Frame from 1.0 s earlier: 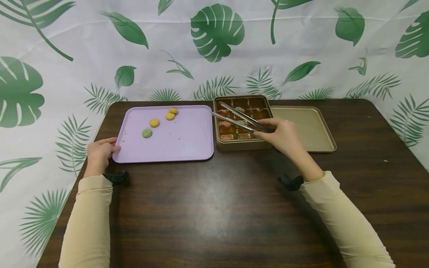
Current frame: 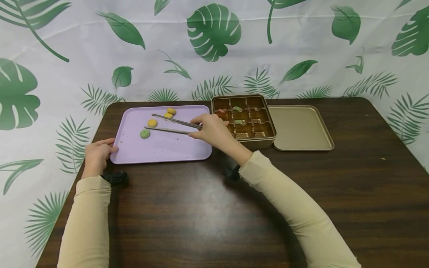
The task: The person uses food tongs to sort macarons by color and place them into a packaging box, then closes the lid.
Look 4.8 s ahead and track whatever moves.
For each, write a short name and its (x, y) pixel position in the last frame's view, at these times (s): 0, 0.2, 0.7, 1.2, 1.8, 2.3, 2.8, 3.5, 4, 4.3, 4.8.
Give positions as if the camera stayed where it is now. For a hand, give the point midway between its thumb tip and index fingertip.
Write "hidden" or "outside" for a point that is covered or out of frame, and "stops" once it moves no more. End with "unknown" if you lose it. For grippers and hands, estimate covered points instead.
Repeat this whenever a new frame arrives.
metal food tongs: (180, 127) (175, 130) (172, 135) (171, 135) (171, 136) (175, 128) (196, 114) (244, 122) (267, 129) (276, 132) (276, 136)
green macaron: (145, 134) (145, 134) (145, 134) (145, 134) (146, 133) (147, 122) (166, 104) (212, 112) (236, 120) (243, 123) (244, 129)
right hand: (191, 129) (186, 132) (181, 136) (179, 137) (179, 136) (184, 129) (207, 116) (257, 125) (282, 133) (290, 136) (292, 138)

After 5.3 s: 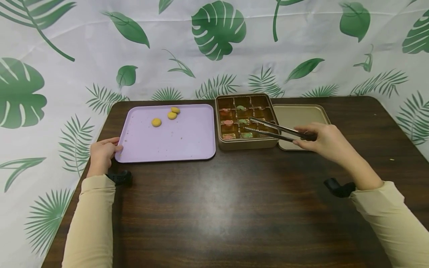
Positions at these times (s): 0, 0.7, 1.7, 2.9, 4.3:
metal food tongs: (280, 132) (248, 112) (202, 109) (198, 111) (220, 103)
yellow macaron: (176, 110) (176, 110) (176, 110) (177, 109) (190, 94)
right hand: (297, 135) (261, 115) (210, 109) (204, 113) (232, 107)

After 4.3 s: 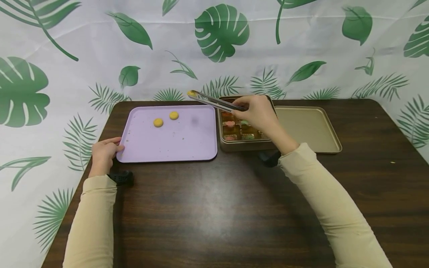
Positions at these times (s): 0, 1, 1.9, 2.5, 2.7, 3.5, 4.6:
metal food tongs: (223, 105) (284, 114) (283, 117) (259, 110) (245, 110) (204, 112) (196, 117)
yellow macaron: (192, 95) (256, 98) hidden hidden hidden hidden hidden
right hand: (234, 109) (297, 119) (294, 123) (271, 116) (258, 115) (216, 113) (202, 117)

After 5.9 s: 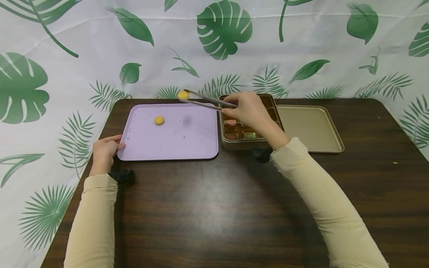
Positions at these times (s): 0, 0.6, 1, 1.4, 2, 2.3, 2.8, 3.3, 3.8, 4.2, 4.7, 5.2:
metal food tongs: (213, 103) (247, 102) (268, 107) (287, 114) (297, 124) (298, 126) (295, 126) (275, 118) (227, 120) (200, 120) (184, 122) (182, 124)
yellow macaron: (184, 95) (214, 90) (236, 93) (256, 100) (266, 111) (268, 113) hidden hidden hidden (266, 120) stops
right hand: (224, 108) (260, 107) (282, 112) (301, 119) (310, 129) (311, 131) (309, 132) (290, 124) (243, 124) (213, 122) (195, 123) (191, 126)

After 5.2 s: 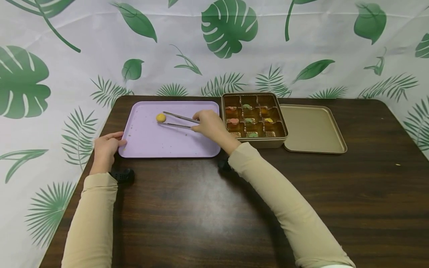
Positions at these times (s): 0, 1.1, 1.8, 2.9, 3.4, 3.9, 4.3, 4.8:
metal food tongs: (184, 122) (186, 120) (218, 106) (317, 133) (326, 144) (325, 146) (332, 144) (367, 135)
yellow macaron: (161, 118) (158, 113) (183, 92) (266, 112) (275, 124) (271, 134) stops
right hand: (194, 124) (195, 122) (230, 110) (317, 136) (327, 147) (326, 149) (334, 146) (369, 139)

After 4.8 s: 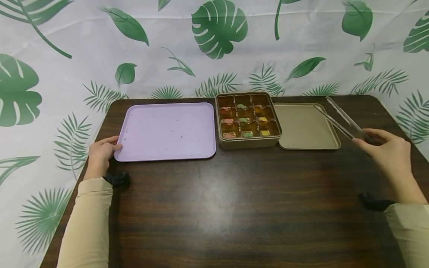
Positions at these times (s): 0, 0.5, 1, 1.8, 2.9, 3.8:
metal food tongs: (349, 128) (371, 137) (371, 144) (371, 144) (368, 137) (368, 137)
left hand: (122, 141) (121, 141) (122, 141) (122, 142) (159, 122) (236, 154)
right hand: (361, 134) (384, 141) (385, 148) (382, 149) (375, 135) (343, 135)

